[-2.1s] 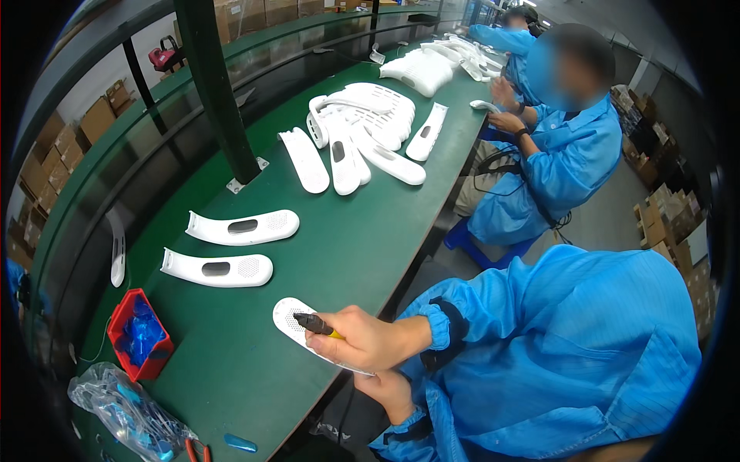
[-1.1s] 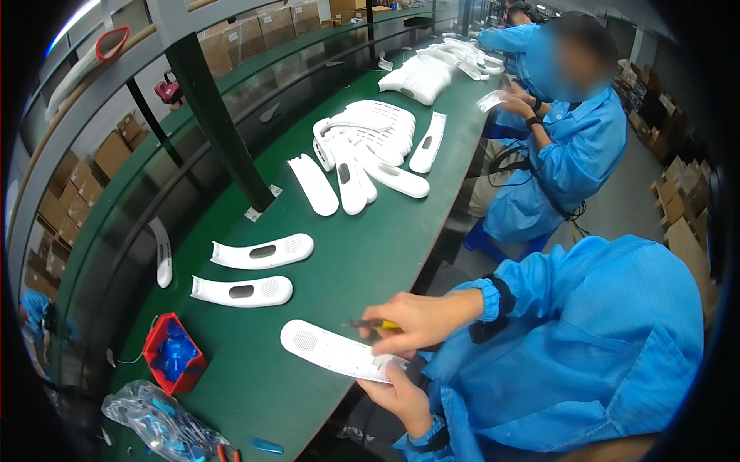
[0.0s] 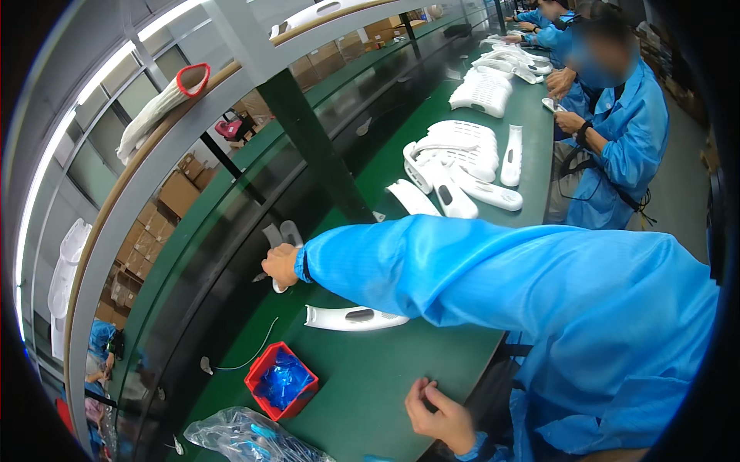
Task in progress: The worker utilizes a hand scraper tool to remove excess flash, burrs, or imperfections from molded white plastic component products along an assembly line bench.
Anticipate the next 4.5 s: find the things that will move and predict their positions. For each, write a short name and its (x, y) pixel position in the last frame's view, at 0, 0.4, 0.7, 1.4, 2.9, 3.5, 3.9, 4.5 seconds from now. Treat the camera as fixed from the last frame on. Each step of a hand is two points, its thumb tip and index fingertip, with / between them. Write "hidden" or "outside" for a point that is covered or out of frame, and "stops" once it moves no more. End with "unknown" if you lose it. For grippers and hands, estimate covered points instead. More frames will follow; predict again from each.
yellow-handled scraper tool: (264, 276) (270, 267) (260, 219) (422, 296) (451, 329) (458, 324) (453, 323) (458, 318)
curved white plastic shell: (276, 251) (291, 231) (257, 267) (513, 352) (503, 355) (498, 353) (502, 350) (484, 349)
left hand: (428, 389)/(421, 381) (429, 386)/(425, 379) (420, 392)/(412, 385) (471, 388)/(496, 351) (479, 377)/(493, 347) (477, 377)/(492, 347) (480, 376)/(493, 345) (500, 360)/(495, 352)
right hand: (284, 287)/(278, 272) (279, 268)/(283, 261) (257, 227)/(271, 239) (433, 307)/(442, 316) (447, 345)/(448, 343) (454, 337)/(463, 338) (451, 337)/(454, 332) (456, 331)/(458, 338)

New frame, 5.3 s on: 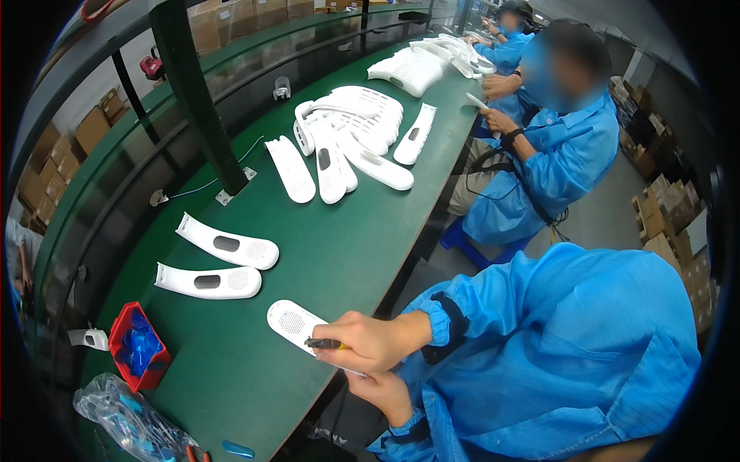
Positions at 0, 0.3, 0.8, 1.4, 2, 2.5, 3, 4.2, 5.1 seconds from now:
yellow-handled scraper tool: (328, 344) (319, 293) (316, 319) (335, 341) (349, 347) (316, 327) (329, 329) (338, 323) (325, 338)
right hand: (321, 355)/(315, 348) (309, 313)/(323, 326) (309, 335)/(310, 334) (325, 353)/(322, 346) (334, 353)/(330, 346) (308, 343)/(311, 345) (319, 353)/(324, 351) (325, 340)/(325, 345) (315, 354)/(318, 354)

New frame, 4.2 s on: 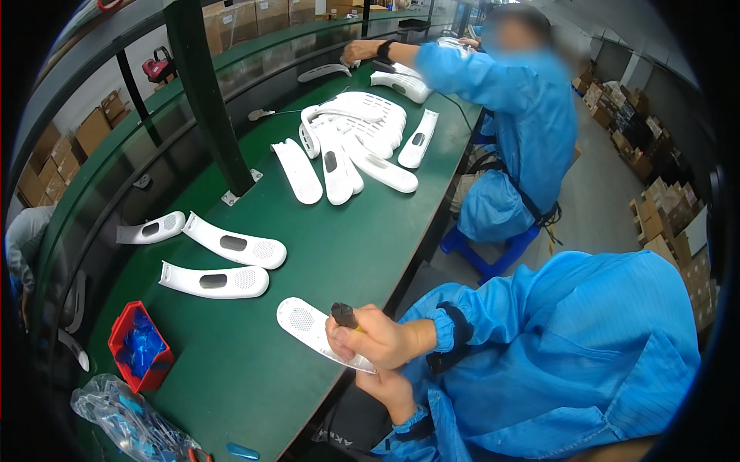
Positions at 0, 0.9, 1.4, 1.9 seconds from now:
yellow-handled scraper tool: (347, 319) (333, 334) (327, 329) (147, 174)
curved white plastic shell: (325, 336) (322, 336) (296, 343) (152, 219)
left hand: (376, 349)/(374, 337) (371, 354)/(370, 341) (345, 349)/(328, 336) (250, 390)/(231, 379)
right hand: (334, 335)/(334, 342) (324, 350)/(326, 351) (335, 347)/(313, 319) (136, 208)/(144, 201)

